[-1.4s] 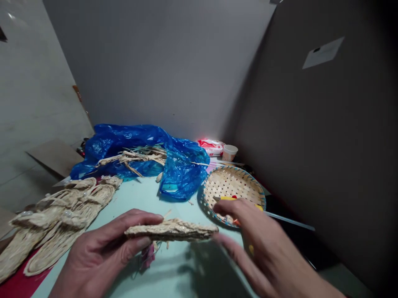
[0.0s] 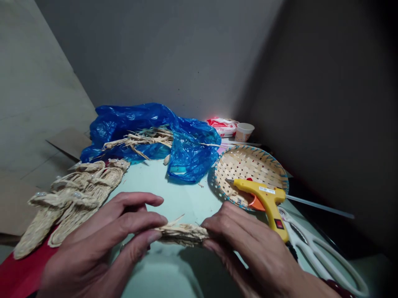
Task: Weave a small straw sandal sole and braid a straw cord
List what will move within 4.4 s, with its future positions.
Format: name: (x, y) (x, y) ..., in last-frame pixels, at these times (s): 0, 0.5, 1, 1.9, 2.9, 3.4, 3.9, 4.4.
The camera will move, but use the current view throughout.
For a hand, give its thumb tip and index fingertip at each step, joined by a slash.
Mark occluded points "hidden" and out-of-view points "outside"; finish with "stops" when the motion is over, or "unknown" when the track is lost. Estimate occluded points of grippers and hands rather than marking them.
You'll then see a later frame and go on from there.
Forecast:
small woven straw sandal sole: (182, 234) (182, 235) (185, 232) (180, 241) (179, 250) (181, 252) (183, 257) (185, 254)
left hand: (152, 231)/(164, 224) (160, 229)/(167, 230) (161, 224)/(164, 215) (168, 215)/(170, 213) (172, 226)/(179, 233) (175, 225)/(181, 232) (181, 237)/(189, 237) (189, 235)/(188, 243)
right hand: (214, 244)/(203, 240) (210, 236)/(202, 239) (210, 237)/(203, 232) (198, 243)/(187, 229) (193, 242)/(184, 237) (195, 240)/(187, 247) (192, 237)/(196, 250) (196, 241)/(197, 256)

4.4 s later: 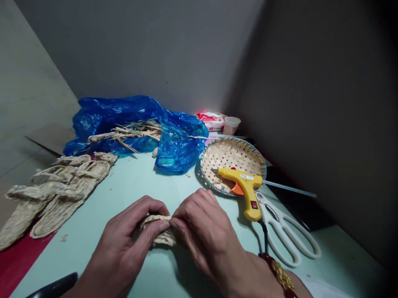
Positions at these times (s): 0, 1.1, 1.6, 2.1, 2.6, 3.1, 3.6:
small woven straw sandal sole: (165, 232) (161, 229) (161, 230) (168, 220) (165, 226) (161, 232) (162, 231)
left hand: (170, 215)/(169, 223) (160, 209)/(154, 214) (165, 205)/(161, 213) (149, 188)/(160, 179) (152, 196)/(151, 207) (161, 205)/(156, 218) (160, 205)/(159, 211)
right hand: (176, 220)/(177, 233) (177, 222)/(170, 226) (174, 234)/(174, 231) (181, 216)/(184, 218) (180, 221)/(183, 225) (179, 228)/(181, 232) (180, 227)/(179, 235)

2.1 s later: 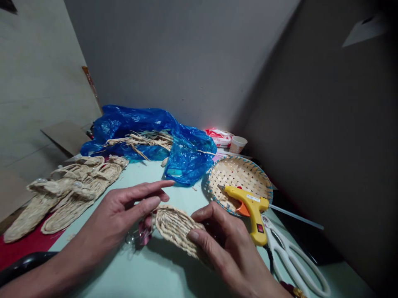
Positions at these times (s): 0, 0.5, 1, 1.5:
small woven straw sandal sole: (180, 232) (178, 238) (174, 243) (174, 243)
left hand: (168, 197)/(175, 190) (168, 206)/(166, 217) (175, 215)/(169, 228) (174, 215)/(170, 222)
right hand: (194, 230)/(195, 231) (192, 234)/(194, 239) (190, 241)/(192, 246) (192, 241)/(190, 248)

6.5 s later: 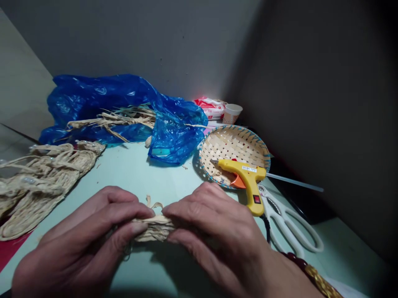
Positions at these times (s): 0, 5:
small woven straw sandal sole: (157, 229) (125, 239)
right hand: (174, 233)/(164, 220) (243, 192)/(255, 202)

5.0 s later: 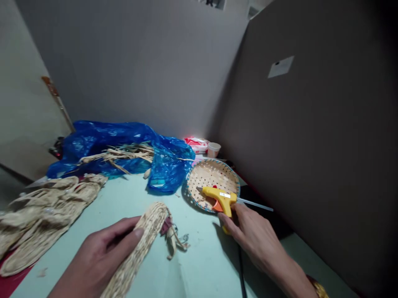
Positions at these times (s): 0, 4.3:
small woven straw sandal sole: (137, 250) (151, 246)

